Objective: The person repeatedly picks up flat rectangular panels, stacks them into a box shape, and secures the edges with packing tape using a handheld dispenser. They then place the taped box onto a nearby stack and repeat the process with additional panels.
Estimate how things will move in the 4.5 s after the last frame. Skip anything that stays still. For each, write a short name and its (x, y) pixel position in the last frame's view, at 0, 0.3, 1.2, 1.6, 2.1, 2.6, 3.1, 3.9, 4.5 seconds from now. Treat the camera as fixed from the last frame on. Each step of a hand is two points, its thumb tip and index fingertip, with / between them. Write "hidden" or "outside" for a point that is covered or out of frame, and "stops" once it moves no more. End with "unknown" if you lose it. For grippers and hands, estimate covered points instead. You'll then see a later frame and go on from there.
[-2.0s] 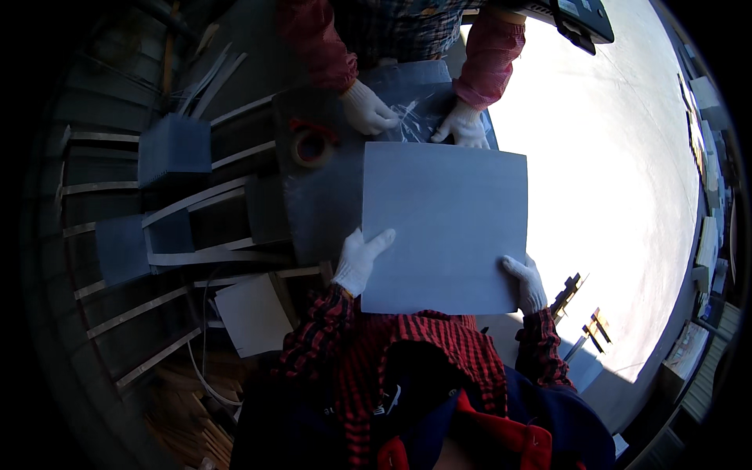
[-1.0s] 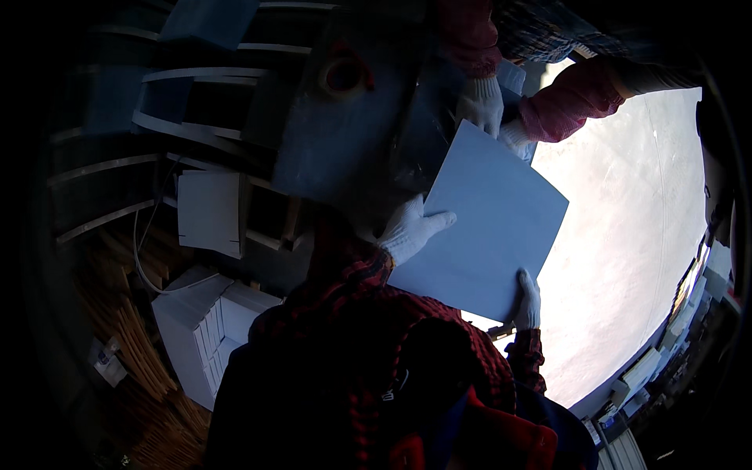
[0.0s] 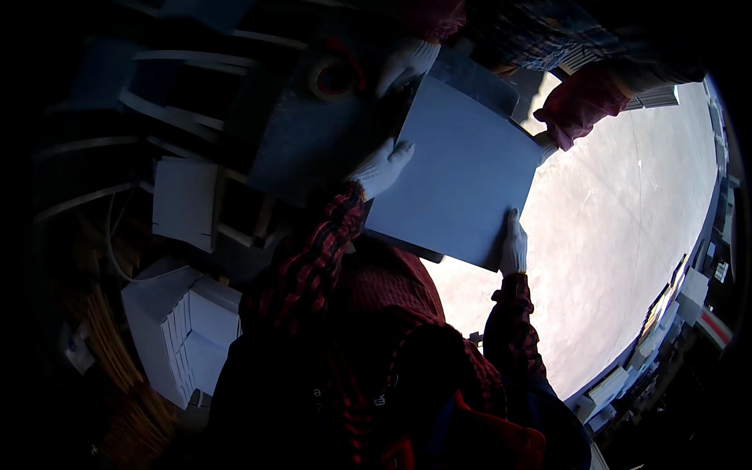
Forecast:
gray square tile: (458, 174) (452, 157) (460, 156) (456, 150) (459, 157) (455, 151) stops
left hand: (407, 150)/(389, 143) (397, 135)/(385, 133) (379, 203)/(374, 157) (375, 186)/(373, 151) (383, 201)/(380, 164) (251, 281)/(244, 265) (244, 269)/(244, 257) (186, 213)/(185, 205) (85, 106)/(76, 97)
right hand: (514, 210)/(498, 213) (514, 187)/(499, 193) (528, 213)/(525, 215) (496, 208)/(491, 204) (497, 207)/(511, 209) (311, 251)/(316, 241) (300, 191)/(306, 188) (299, 177)/(312, 183) (209, 145)/(216, 137)

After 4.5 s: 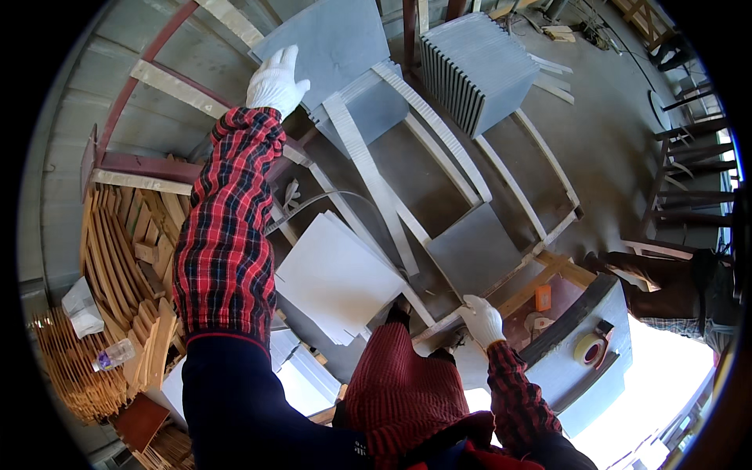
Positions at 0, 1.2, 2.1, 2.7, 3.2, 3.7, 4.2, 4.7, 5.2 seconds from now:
gray square tile: (367, 114) (367, 114) (362, 119) (409, 176) (414, 235) (479, 358) (480, 375) (494, 371) (487, 357)
left hand: (304, 80)/(293, 45) (315, 27)/(302, 9) (315, 27)/(302, 8) (314, 29)/(300, 10) (313, 30)/(300, 9) (409, 133)/(408, 108) (472, 341)/(463, 340) (494, 348)/(475, 338) (462, 355)/(442, 338)
right hand: (463, 310)/(466, 300) (372, 103)/(366, 89) (378, 109)/(368, 95) (408, 160)/(407, 152) (429, 248)/(435, 249) (483, 392)/(483, 406) (513, 418)/(512, 410) (494, 435)/(503, 424) (482, 412)/(486, 406)

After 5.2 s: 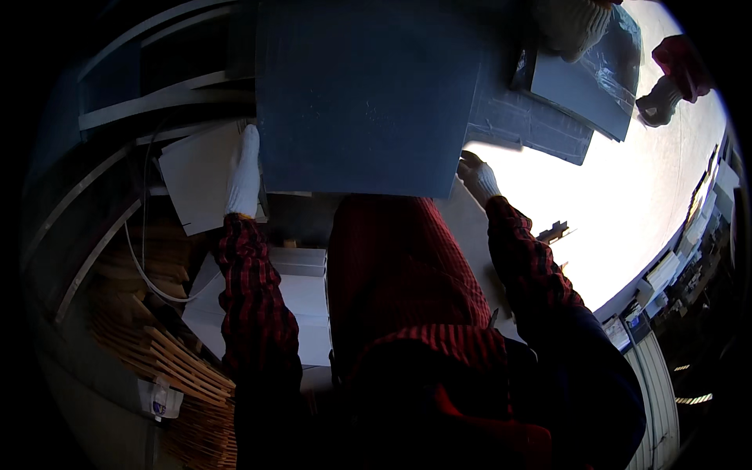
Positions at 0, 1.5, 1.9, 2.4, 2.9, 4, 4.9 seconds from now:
loose white work glove: hidden hidden (481, 157) (411, 105) (276, 6) (401, 48) (468, 188)
left hand: (250, 126)/(253, 130) (246, 190)/(250, 175) (252, 186)/(265, 165) (276, 168)/(285, 148) (282, 169)/(288, 151) (275, 164)/(292, 147) (273, 163)/(294, 145)
right hand: (454, 163)/(462, 153) (503, 96)/(508, 95) (490, 153)/(491, 139) (420, 114)/(426, 77) (285, 18)/outside (420, 60)/(422, 33) (480, 192)/(482, 172)

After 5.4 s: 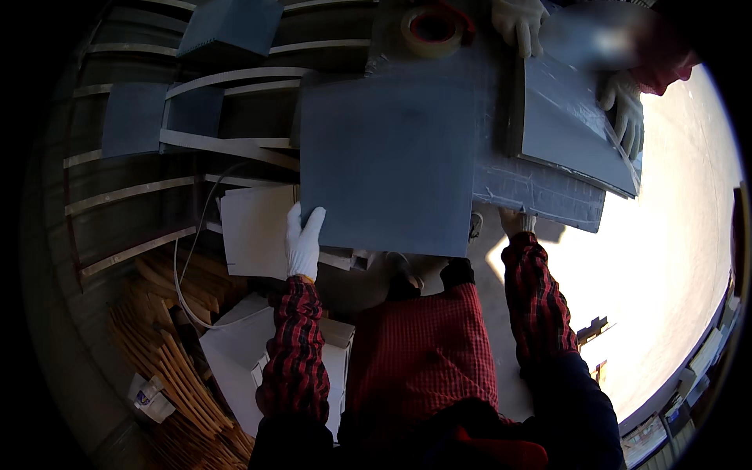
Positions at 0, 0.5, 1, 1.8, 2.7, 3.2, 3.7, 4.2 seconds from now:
gray square tile: (390, 164) (391, 166) (395, 164) (428, 270) (616, 174) (585, 106) (584, 106) (572, 111)
loose white work glove: (484, 247) (482, 231) (476, 239) (584, 197) hidden hidden hidden hidden
stack of gray tiles: hidden hidden hidden hidden hidden (584, 110) (584, 110) (570, 116)
left hand: (317, 209)/(309, 200) (325, 159)/(315, 169) (301, 89)/(305, 116) (186, 161)/(207, 131) (569, 200)/(552, 151) (530, 94)/(514, 101) (517, 99)/(493, 84) (532, 126)/(491, 115)
right hand: (499, 199)/(509, 191) (506, 222)/(491, 218) (478, 215)/(471, 207) (628, 211)/(620, 202) (675, 208)/(652, 202) (640, 133)/(628, 140) (634, 130)/(627, 143) (622, 154)/(600, 155)

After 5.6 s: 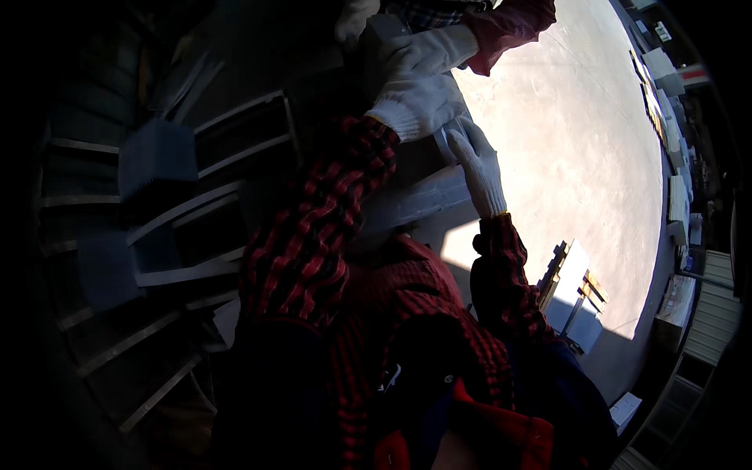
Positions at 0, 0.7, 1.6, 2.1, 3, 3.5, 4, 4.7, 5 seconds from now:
stack of gray tiles: (414, 123) (423, 116) (425, 111) stops
flat white cardboard box: (227, 320) (227, 320) (227, 320) (227, 320) (243, 367) (229, 406) (357, 417) (409, 253) (390, 220)
left hand: (452, 101)/(455, 99) (456, 110)/(449, 92) (378, 291)/(382, 292) (334, 361)/(334, 358) (260, 363)/(256, 371) (272, 389)/(268, 390) (322, 440)/(312, 438) (381, 390)/(414, 367) (315, 257)/(311, 225)
right hand: (458, 130)/(456, 119) (493, 149)/(468, 134) (433, 137)/(423, 118) (369, 231)/(351, 208) (342, 363)/(351, 358) (338, 371)/(343, 364) (426, 354)/(399, 340) (549, 274)/(546, 254) (482, 216)/(479, 197)

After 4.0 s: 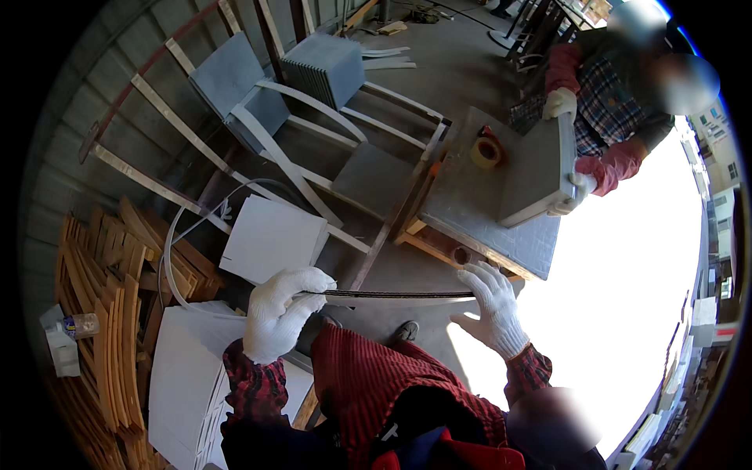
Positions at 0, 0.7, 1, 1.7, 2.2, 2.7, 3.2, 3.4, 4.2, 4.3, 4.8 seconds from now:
flat white cardboard box: (388, 294) (509, 220) (513, 192) (515, 176) (496, 191) (514, 199) (501, 186) (506, 183) (520, 189) (515, 193) (516, 195)
left hand: (318, 295)/(320, 278) (525, 191)/(571, 159) (483, 152)/(489, 140) (488, 152)/(526, 123) (475, 115)/(471, 120) (497, 176)/(521, 148) (487, 177)/(490, 159) (497, 170)/(497, 154) (460, 161)/(463, 149) (452, 169)/(461, 155) (473, 158)/(481, 169)
right hand: (457, 316)/(461, 272) (601, 264)/(601, 251) (569, 218)/(570, 210) (536, 210)/(568, 182) (568, 204)/(564, 219) (566, 197)/(572, 195) (535, 234)/(546, 228) (545, 226)/(552, 222) (560, 224)/(564, 217) (555, 228)/(560, 219) (560, 245)/(567, 230)

